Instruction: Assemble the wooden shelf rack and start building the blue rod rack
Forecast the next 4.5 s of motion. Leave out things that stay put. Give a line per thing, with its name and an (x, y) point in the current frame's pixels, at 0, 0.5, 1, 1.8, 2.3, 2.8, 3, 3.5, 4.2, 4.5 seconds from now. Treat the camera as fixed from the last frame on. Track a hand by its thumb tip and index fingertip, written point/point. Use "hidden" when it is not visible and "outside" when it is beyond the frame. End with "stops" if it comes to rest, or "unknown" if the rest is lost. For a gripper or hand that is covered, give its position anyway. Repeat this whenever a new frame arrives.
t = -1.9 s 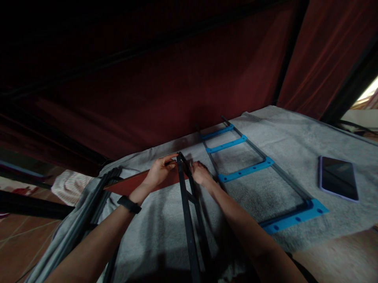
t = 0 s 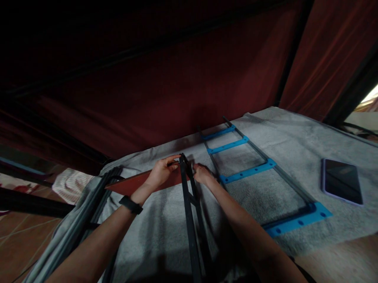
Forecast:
right hand: (195, 176)/(192, 172) (197, 176)/(193, 171) (197, 178)/(192, 176) (195, 176)/(192, 173) (195, 176)/(190, 173) (195, 177)/(190, 175) (195, 176)/(189, 176) (195, 176)/(189, 174) (196, 176)/(190, 175) (186, 160)/(185, 163)

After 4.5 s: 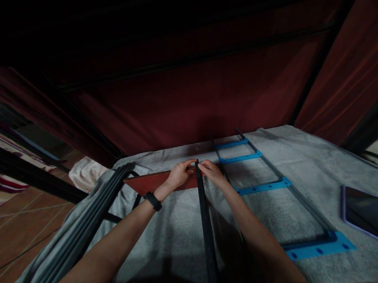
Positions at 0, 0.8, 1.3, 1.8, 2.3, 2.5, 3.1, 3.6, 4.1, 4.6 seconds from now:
wooden shelf rack with black frame: (178, 211) (178, 212) (179, 214) (179, 215) (179, 216) (179, 216) (176, 228) (176, 228) (180, 229) (190, 226)
left hand: (193, 171)/(197, 162) (192, 172)/(197, 162) (192, 172)/(197, 162) (192, 172)/(197, 162) (192, 172)/(197, 161) (192, 172)/(197, 162) (160, 171)/(165, 159) (113, 208)/(117, 208) unknown
right hand: (200, 165)/(198, 169) (201, 166)/(198, 167) (200, 165)/(197, 165) (201, 164)/(198, 164) (201, 163)/(200, 164) (201, 164)/(199, 163) (201, 169)/(202, 165) (199, 175)/(203, 166) (143, 183)/(143, 176) (141, 185)/(145, 184)

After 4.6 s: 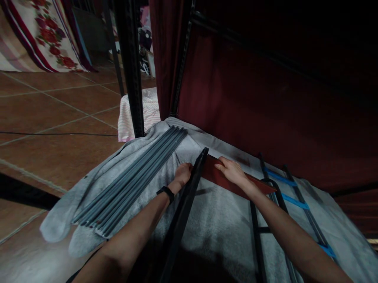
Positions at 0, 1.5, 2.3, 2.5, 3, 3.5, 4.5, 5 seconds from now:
left hand: (191, 170)/(194, 171) (191, 171)/(193, 173) (191, 173)/(195, 174) (191, 172)/(194, 174) (191, 174)/(194, 176) (200, 153)/(201, 157) (202, 156)/(203, 156) (204, 156)/(203, 156)

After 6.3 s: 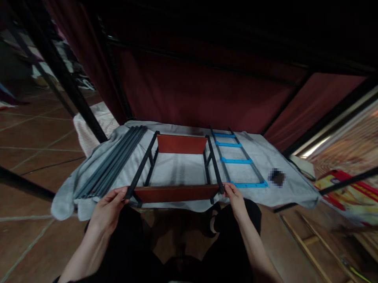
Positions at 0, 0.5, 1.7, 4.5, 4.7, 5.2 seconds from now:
left hand: (130, 191)/(127, 190) (131, 192)/(128, 189) (137, 181)/(135, 183) (140, 198)/(136, 198) stops

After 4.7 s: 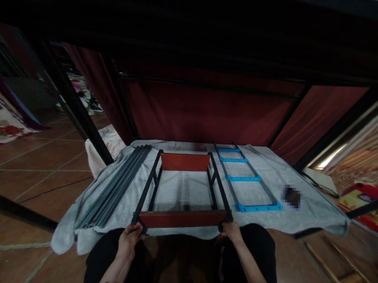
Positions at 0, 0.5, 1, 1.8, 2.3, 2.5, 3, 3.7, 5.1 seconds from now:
wooden shelf rack with black frame: (184, 190) (184, 191) (185, 191) (183, 191) (185, 187) (187, 177) (188, 163) (187, 168) (187, 172)
left hand: (142, 228)/(138, 227) (142, 227)/(139, 227) (143, 228)/(139, 228) (151, 174)/(151, 174) (154, 168)/(154, 166) (155, 156)/(154, 155) (152, 148)/(151, 146) (144, 181)/(147, 178) (140, 185)/(141, 178)
right hand: (222, 224)/(221, 221) (222, 225)/(223, 224) (223, 225)/(223, 225) (218, 171)/(218, 172) (215, 166)/(215, 168) (219, 156)/(219, 158) (235, 146)/(227, 155) (239, 170)/(228, 175) (195, 278)/(186, 282)

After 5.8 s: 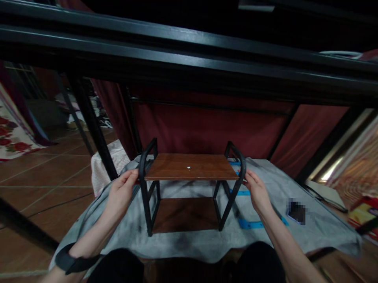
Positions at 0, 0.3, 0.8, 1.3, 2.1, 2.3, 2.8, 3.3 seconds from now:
left hand: (141, 171)/(143, 173) (141, 174)/(141, 172) (141, 175)/(139, 174) (137, 179)/(133, 175) (142, 178)/(137, 175) (141, 178)/(136, 173) (141, 179)/(134, 170) (139, 176)/(136, 174)
right hand: (246, 172)/(241, 170) (246, 170)/(241, 174) (244, 172)/(238, 174) (242, 178)/(240, 182) (241, 174)/(241, 176) (242, 174)/(241, 174) (241, 172)/(241, 169) (241, 173)/(240, 171)

